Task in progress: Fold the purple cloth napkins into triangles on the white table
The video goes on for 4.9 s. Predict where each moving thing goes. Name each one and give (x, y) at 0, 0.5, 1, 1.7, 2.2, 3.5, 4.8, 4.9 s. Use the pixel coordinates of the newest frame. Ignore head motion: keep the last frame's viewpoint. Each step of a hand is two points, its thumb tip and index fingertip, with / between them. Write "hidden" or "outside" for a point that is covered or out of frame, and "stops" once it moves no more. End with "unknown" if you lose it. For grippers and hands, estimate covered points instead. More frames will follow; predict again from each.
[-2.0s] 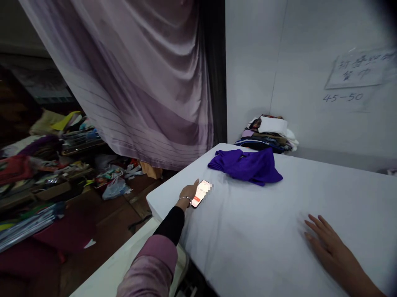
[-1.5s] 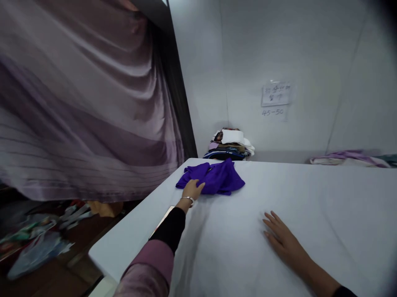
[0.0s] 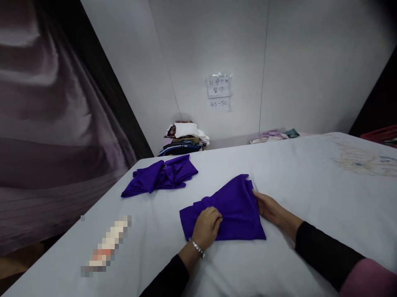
purple cloth napkin: (228, 211) (232, 203) (238, 222) (238, 163) (236, 197) (248, 205) (239, 134) (240, 153)
left hand: (220, 218)/(224, 220) (210, 233)/(212, 237) (235, 190)/(223, 181) (184, 158)/(181, 153) (190, 199)/(189, 195) (200, 240)/(213, 246) (167, 172)/(173, 167) (172, 180)/(179, 175)
right hand: (251, 190)/(245, 195) (268, 186)/(263, 190) (261, 207)/(263, 215) (292, 161)/(292, 168) (280, 186)/(277, 192) (238, 237)/(216, 225) (342, 125)/(333, 114) (333, 148)/(321, 139)

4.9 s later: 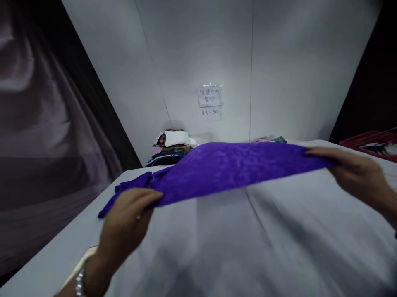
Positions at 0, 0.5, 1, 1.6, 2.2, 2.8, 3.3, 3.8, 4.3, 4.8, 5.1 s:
purple cloth napkin: (231, 167) (237, 216) (240, 220) (254, 227) (247, 219) (242, 207) (239, 205) (236, 206) (228, 228) (234, 232) (234, 233)
left hand: (155, 203)/(163, 197) (189, 268)/(199, 265) (202, 262)/(210, 264) outside/(240, 262) (201, 226)/(202, 229) (198, 202)/(194, 206) (188, 201)/(187, 206) (183, 208)/(183, 213) (176, 227)/(173, 222) (238, 210)/(232, 198) unknown
right hand: (321, 162)/(309, 153) (318, 237)/(306, 232) (296, 262)/(274, 240) (275, 292)/outside (270, 210)/(261, 210) (254, 181)/(251, 178) (251, 177)/(248, 174) (263, 185)/(261, 181) (260, 194)/(257, 194) (237, 186)/(234, 187) (239, 183)/(237, 185)

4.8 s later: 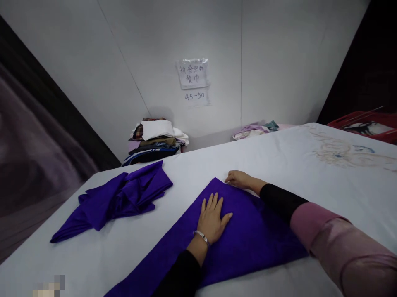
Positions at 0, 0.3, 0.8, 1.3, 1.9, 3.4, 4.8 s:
purple cloth napkin: (228, 236) (228, 237) (228, 237) (228, 236) (229, 237) (223, 245) (224, 244)
right hand: (229, 183)/(226, 184) (231, 179)/(229, 182) (230, 183)/(226, 184) (237, 173)/(234, 175) (228, 184)/(228, 187) (232, 209)/(227, 206) (234, 178)/(237, 186)

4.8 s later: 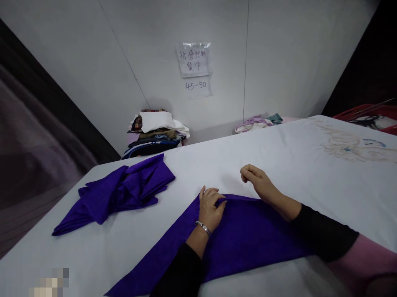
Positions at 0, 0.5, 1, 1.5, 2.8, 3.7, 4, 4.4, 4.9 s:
left hand: (225, 200)/(226, 201) (225, 198)/(225, 198) (226, 198)/(228, 200) (224, 198)/(226, 188) (223, 201)/(222, 194) unknown
right hand: (242, 172)/(244, 179) (237, 188)/(241, 194) (231, 196)/(232, 199) (245, 169)/(241, 168) (246, 164)/(244, 168) (250, 158)/(246, 163) (233, 197)/(225, 183) (225, 197)/(221, 181) (219, 195)/(217, 180)

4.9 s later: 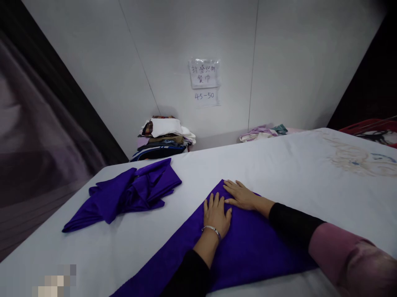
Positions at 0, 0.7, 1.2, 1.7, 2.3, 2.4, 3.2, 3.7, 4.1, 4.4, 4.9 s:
right hand: (225, 202)/(223, 186) (235, 246)/(225, 214) outside/(233, 246) (312, 246)/(301, 218) (257, 256)/(245, 222) (262, 243)/(252, 214) outside/(224, 262) outside/(225, 264) outside/(225, 264) outside/(224, 266) outside/(223, 268)

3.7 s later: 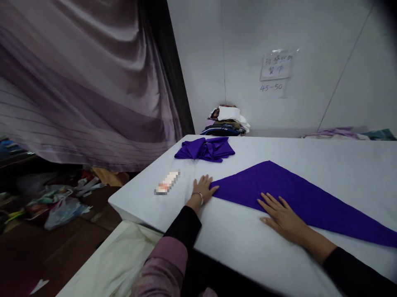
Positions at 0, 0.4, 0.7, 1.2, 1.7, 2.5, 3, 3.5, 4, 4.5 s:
purple cloth napkin: (275, 190) (275, 190) (275, 190) (275, 190) (275, 190) (275, 190) (275, 190) (264, 184) stops
left hand: (218, 186)/(213, 178) (198, 184)/(198, 179) (198, 186)/(199, 181) (232, 192)/(231, 183) (250, 200)/(247, 187) stops
right hand: (262, 220)/(257, 201) (262, 220)/(257, 201) (261, 219)/(256, 201) (260, 218)/(255, 200) (271, 202)/(266, 187) (272, 188)/(269, 175) (267, 177)/(268, 168) (265, 177)/(267, 168) (265, 180)/(265, 170) (263, 182)/(262, 171)

